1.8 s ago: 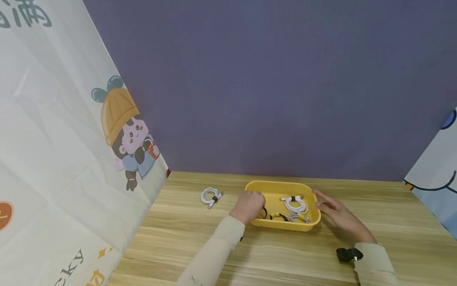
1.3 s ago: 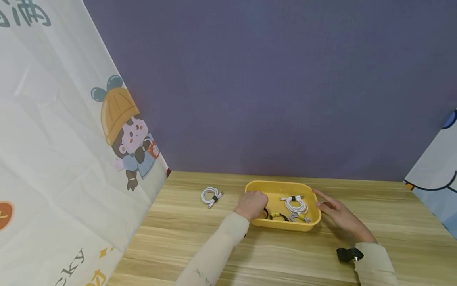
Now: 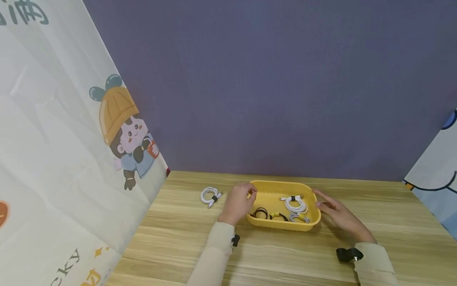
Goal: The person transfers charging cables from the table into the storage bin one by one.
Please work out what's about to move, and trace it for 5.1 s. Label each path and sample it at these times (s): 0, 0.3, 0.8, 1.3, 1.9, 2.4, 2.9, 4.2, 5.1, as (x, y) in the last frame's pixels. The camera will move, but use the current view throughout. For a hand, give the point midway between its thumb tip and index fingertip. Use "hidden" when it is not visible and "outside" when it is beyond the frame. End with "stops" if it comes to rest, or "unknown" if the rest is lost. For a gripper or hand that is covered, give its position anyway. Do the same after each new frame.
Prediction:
left hand: (258, 193) (243, 189) (229, 190) (219, 194) (218, 198) (217, 201) (216, 205) (218, 200) (222, 195)

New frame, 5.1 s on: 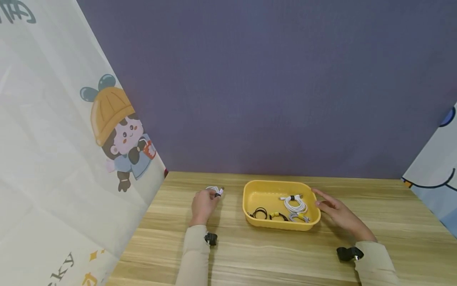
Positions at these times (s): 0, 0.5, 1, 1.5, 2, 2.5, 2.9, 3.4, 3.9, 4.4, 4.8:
coiled white cable with black strap: (214, 192) (216, 192) (219, 190) (223, 189) (227, 188) (230, 188) (233, 188) (238, 188) (242, 188) (246, 189) (249, 190)
left hand: (220, 196) (222, 196) (226, 195) (230, 193) (233, 192) (237, 193) (241, 193) (246, 194) (250, 194) (254, 196) (256, 196)

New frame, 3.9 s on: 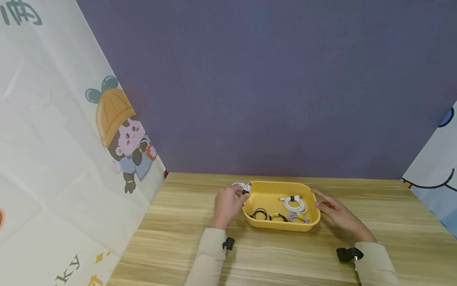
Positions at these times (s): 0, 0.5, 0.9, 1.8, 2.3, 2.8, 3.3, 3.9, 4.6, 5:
coiled white cable with black strap: (241, 189) (245, 190) (248, 191) (257, 189) (261, 186) (263, 184) (265, 190) (267, 198) (268, 204) (270, 201)
left hand: (249, 195) (254, 196) (256, 197) (265, 195) (269, 191) (272, 188) (274, 196) (274, 205) (275, 210) (278, 207)

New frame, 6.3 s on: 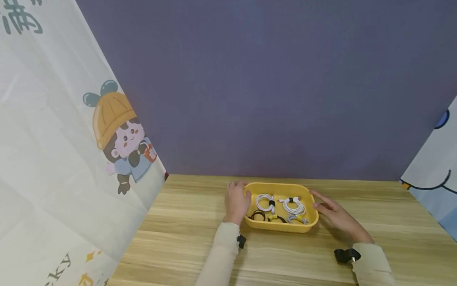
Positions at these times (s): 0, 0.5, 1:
left hand: (251, 188) (243, 200) unknown

